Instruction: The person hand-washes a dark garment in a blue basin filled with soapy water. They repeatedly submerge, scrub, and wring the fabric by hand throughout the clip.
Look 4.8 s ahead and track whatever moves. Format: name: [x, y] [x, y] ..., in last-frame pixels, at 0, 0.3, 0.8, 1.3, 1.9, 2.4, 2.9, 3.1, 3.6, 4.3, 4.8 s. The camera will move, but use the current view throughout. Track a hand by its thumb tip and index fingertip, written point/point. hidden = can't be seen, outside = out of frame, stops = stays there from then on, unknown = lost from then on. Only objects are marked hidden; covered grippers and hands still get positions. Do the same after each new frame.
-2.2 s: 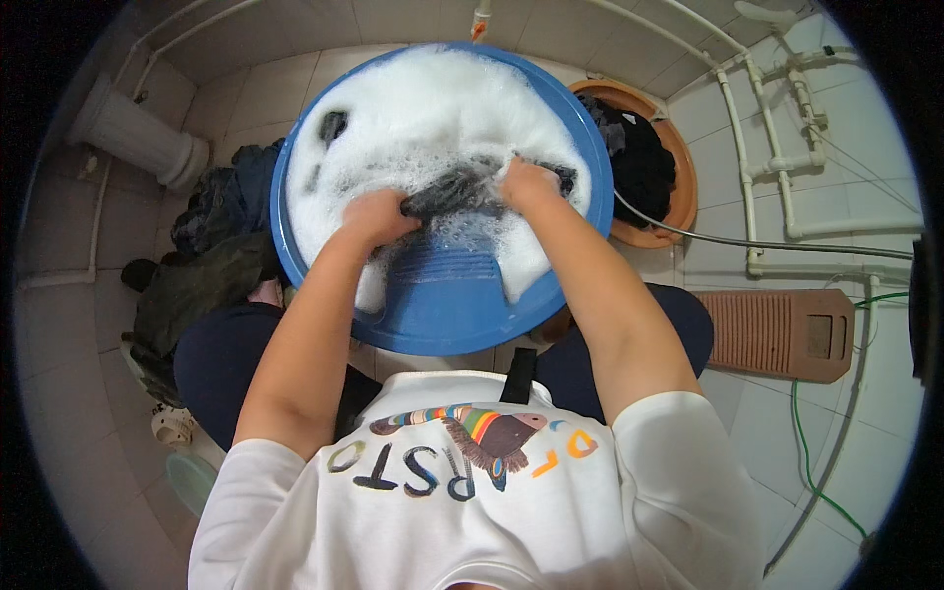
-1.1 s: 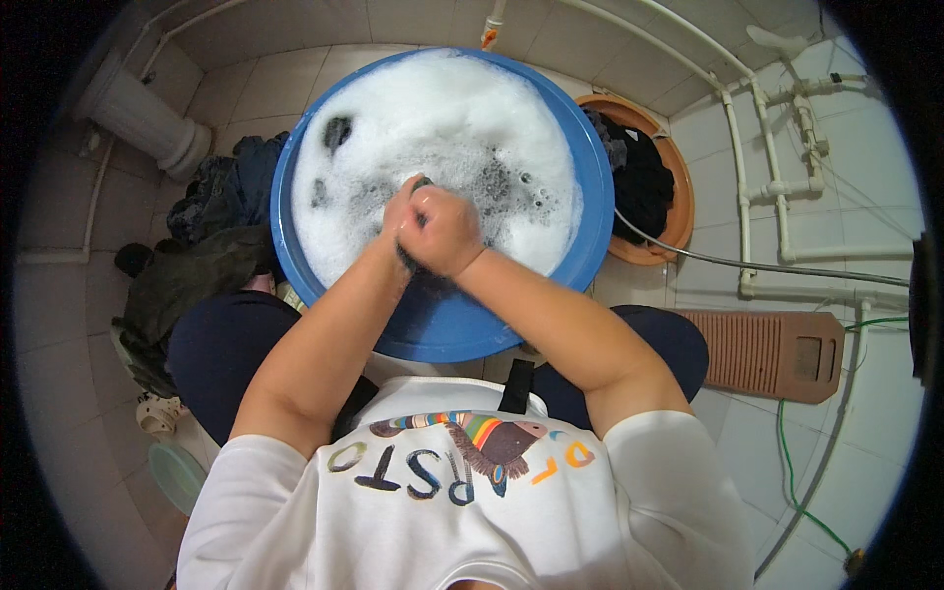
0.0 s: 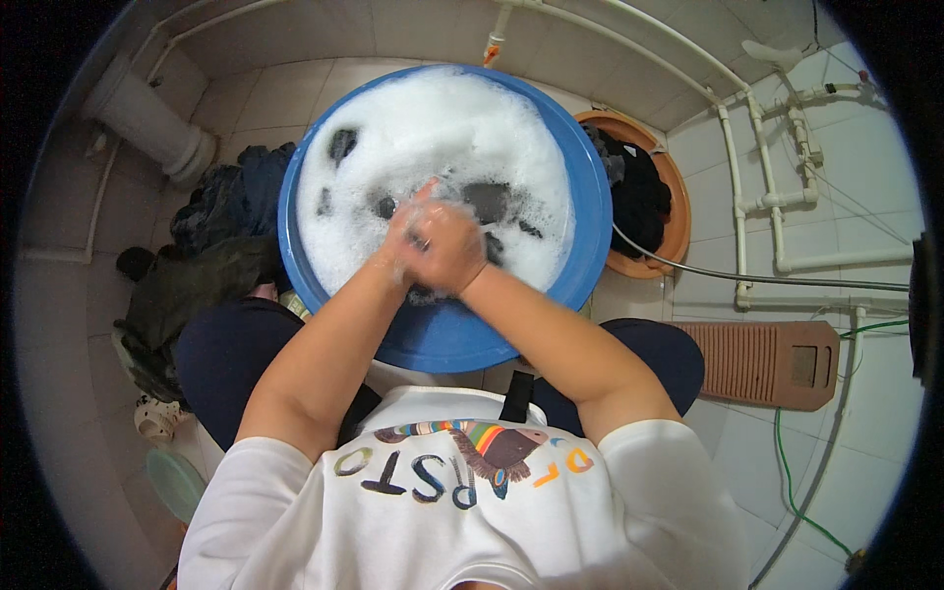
dark gray garment: [469, 214] [460, 218] [439, 202] [462, 216] [452, 247] [461, 213] [436, 204] [469, 201] [454, 191] [462, 213] [464, 216]
left hand: [420, 190]/[438, 196] [411, 194]/[428, 209] [389, 168]/[411, 173] [400, 173]/[433, 170] [432, 183]/[449, 195] [431, 254]/[413, 214] [413, 166]/[408, 156] [441, 225]/[423, 181] [391, 147]/[414, 149] [401, 161]/[440, 165] [400, 193]/[423, 196]
right hand: [399, 242]/[412, 232] [393, 230]/[404, 230] [482, 199]/[501, 201] [372, 274]/[380, 254] [436, 197]/[446, 204] [490, 204]/[498, 184] [481, 212]/[492, 188] [501, 163]/[496, 168] [512, 159]/[514, 156] [379, 262]/[393, 238] [391, 228]/[399, 221]

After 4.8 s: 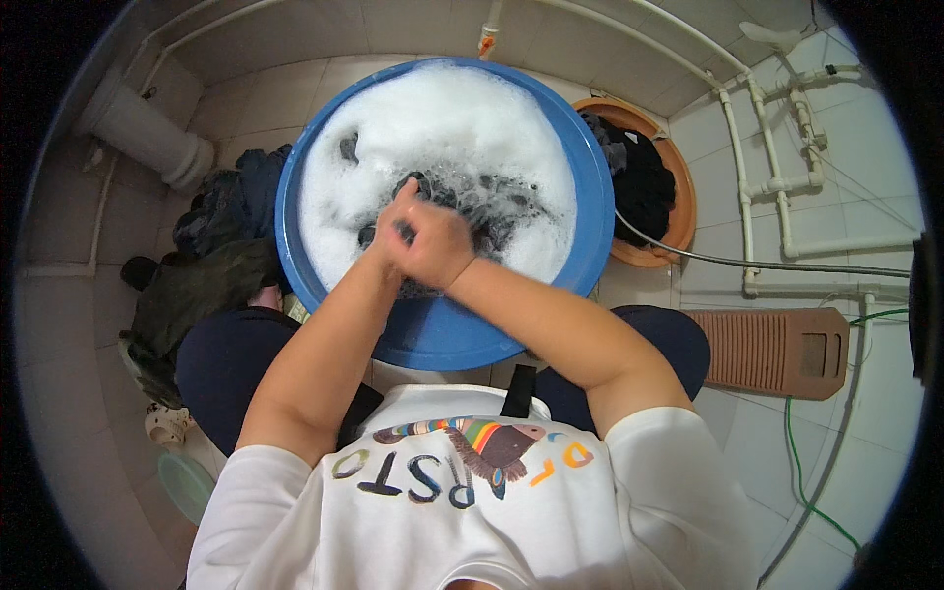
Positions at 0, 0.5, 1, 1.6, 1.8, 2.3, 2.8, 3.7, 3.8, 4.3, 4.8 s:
dark gray garment: [465, 214] [446, 212] [472, 211] [469, 223] [471, 209] [446, 210] [469, 213] [454, 214] [449, 197] [442, 213] [460, 232]
left hand: [401, 193]/[423, 195] [391, 183]/[414, 187] [408, 186]/[425, 183] [454, 172]/[461, 179] [457, 237]/[445, 200] [409, 177]/[421, 174] [435, 171]/[458, 180] [416, 171]/[444, 176] [386, 160]/[419, 163] [403, 172]/[436, 175] [445, 184]/[464, 190]
right hand: [391, 230]/[399, 222] [486, 203]/[503, 194] [387, 251]/[392, 233] [510, 167]/[518, 161] [494, 190]/[494, 168] [507, 199]/[512, 189] [400, 243]/[423, 223] [477, 160]/[497, 176] [484, 155]/[505, 162] [461, 191]/[469, 164] [452, 190]/[465, 187]

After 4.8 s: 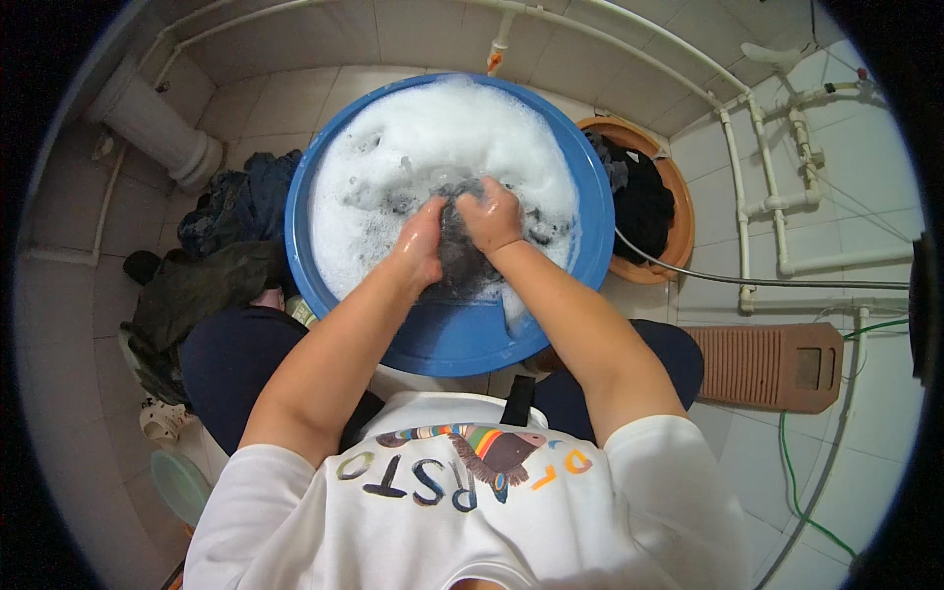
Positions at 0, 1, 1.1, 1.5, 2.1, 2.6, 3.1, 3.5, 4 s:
dark gray garment: [460, 243] [458, 239] [439, 215] [457, 225] [444, 249] [425, 210] [465, 226] [464, 239] [455, 220]
left hand: [446, 197]/[464, 203] [450, 244]/[449, 224] [402, 178]/[421, 158] [390, 181]/[418, 184] [418, 189]/[447, 203] [367, 172]/[395, 164] [390, 209]/[408, 206] [404, 204]/[429, 209] [453, 215]/[452, 206]
right hand: [453, 202]/[466, 199] [494, 196]/[524, 185] [483, 203]/[495, 190] [394, 234]/[400, 203] [426, 213]/[433, 219] [478, 217]/[496, 205] [387, 277]/[385, 245] [397, 247]/[406, 228] [459, 168]/[462, 157]

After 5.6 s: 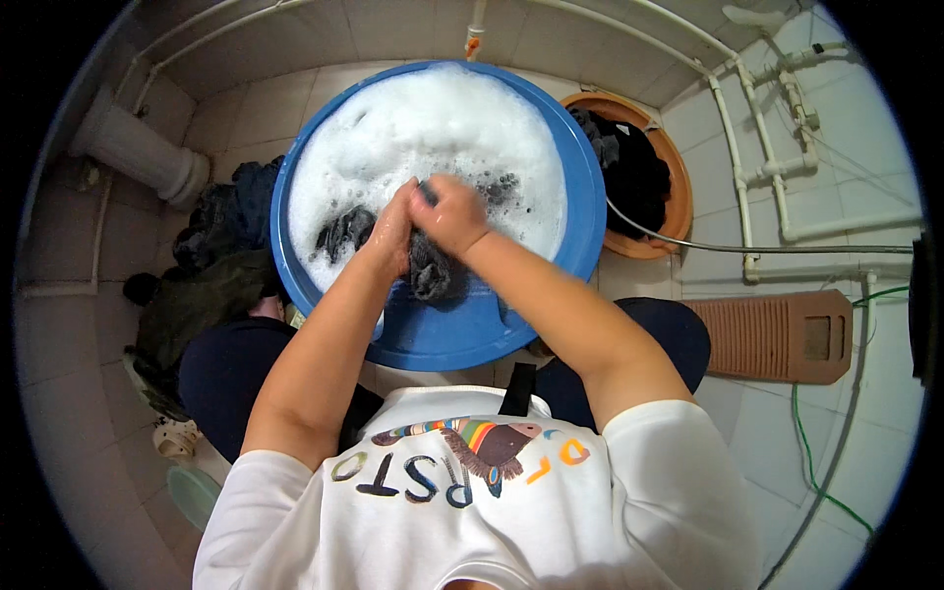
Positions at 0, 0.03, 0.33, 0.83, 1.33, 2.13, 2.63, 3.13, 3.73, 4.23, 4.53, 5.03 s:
dark gray garment: [429, 254] [429, 244] [414, 204] [414, 215] [444, 202] [431, 223] [454, 204] [455, 211] [466, 232] [464, 237] [460, 233] [427, 228]
left hand: [410, 181]/[433, 190] [414, 179]/[441, 191] [359, 153]/[380, 158] [369, 158]/[395, 155] [382, 174]/[416, 178] [373, 174]/[390, 173] [378, 175]/[407, 182] [398, 195]/[417, 197] [430, 234]/[417, 218] [396, 217]/[372, 184] [409, 210]/[391, 202] [373, 148]/[378, 149]
right hand: [413, 193]/[432, 192] [430, 175]/[448, 179] [478, 183]/[500, 178] [465, 196]/[496, 187] [365, 257]/[372, 236] [484, 172]/[504, 180] [373, 215]/[384, 206] [386, 222]/[393, 217] [496, 169]/[490, 139] [487, 196]/[494, 185] [518, 201]/[519, 178] [471, 185]/[456, 174]

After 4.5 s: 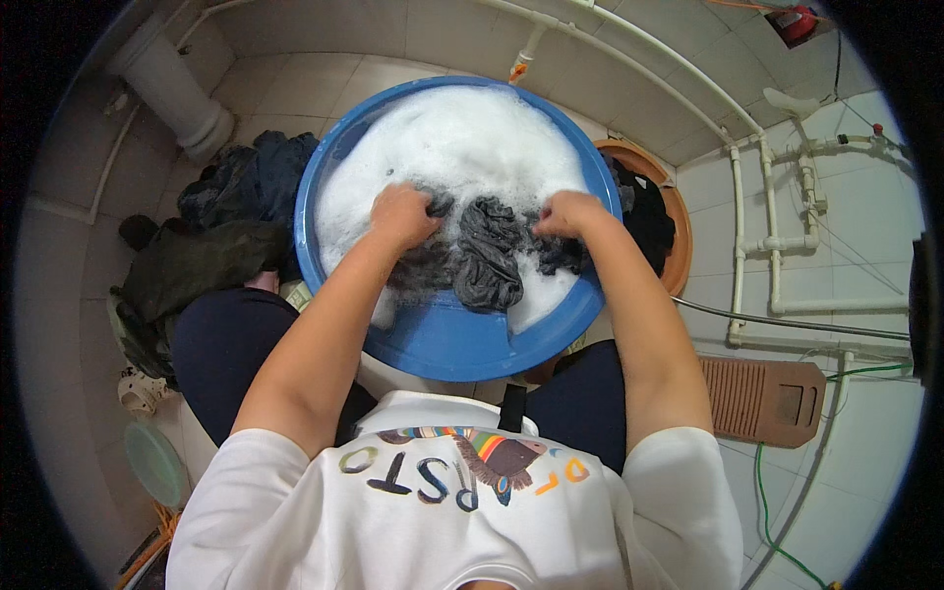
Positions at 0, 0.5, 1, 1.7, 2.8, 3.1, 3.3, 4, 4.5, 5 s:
dark gray garment: [479, 251] [457, 240] [471, 235] [498, 216] [473, 262] [470, 259] [474, 265] [486, 254] [466, 272] [475, 263]
left hand: [436, 218]/[419, 206] [432, 152]/[434, 154] [459, 205]/[463, 182] [450, 219]/[441, 186] [455, 202]/[465, 213] [480, 207]/[487, 223] [479, 247]/[477, 233] [451, 206]/[466, 205] [451, 204]/[468, 212] [499, 233]/[485, 232]
right hand: [540, 232]/[544, 210] [502, 208]/[489, 194] [496, 214]/[474, 183] [541, 155]/[538, 151] [476, 208]/[478, 220] [490, 197]/[494, 207] [491, 175]/[497, 182] [422, 257]/[431, 238] [472, 209]/[475, 216] [523, 174]/[529, 184]

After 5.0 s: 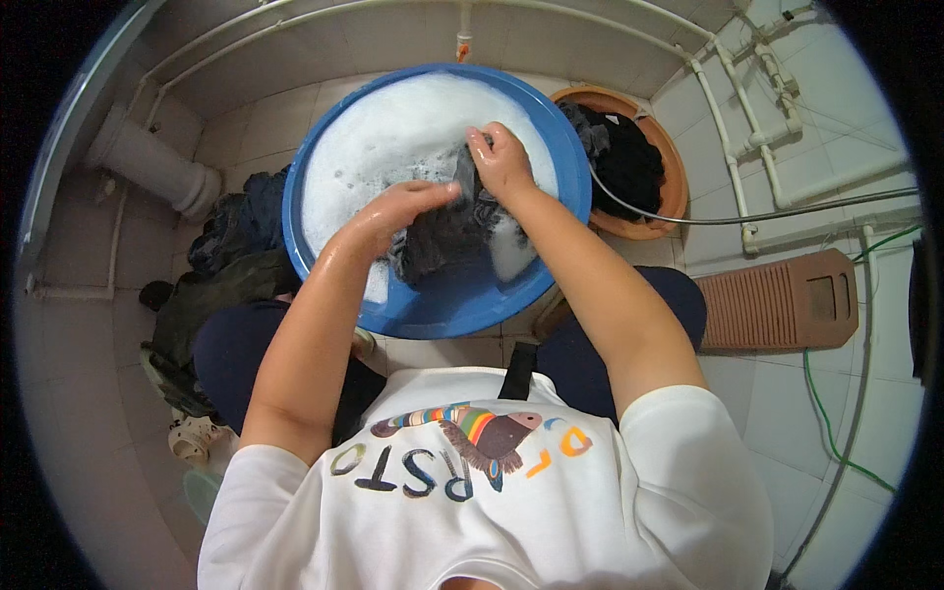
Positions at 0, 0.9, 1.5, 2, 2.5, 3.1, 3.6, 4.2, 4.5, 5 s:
dark gray garment: [445, 229] [442, 236] [448, 245] [451, 235] [432, 226] [452, 248] [448, 215] [452, 228] [449, 233] [455, 243]
left hand: [454, 193]/[447, 200] [408, 179]/[432, 188] [408, 186]/[430, 190] [434, 206]/[437, 189] [361, 151]/[385, 153] [417, 182]/[441, 191] [396, 159]/[414, 161] [378, 174]/[405, 174] [405, 180]/[417, 177] [443, 182]/[457, 198]
right hand: [463, 137]/[475, 144] [406, 221]/[415, 215] [410, 209]/[415, 209] [447, 144]/[457, 160] [452, 193]/[446, 183] [426, 189]/[434, 193] [479, 144]/[490, 153] [386, 214]/[393, 201] [393, 206]/[407, 198] [442, 160]/[457, 168]

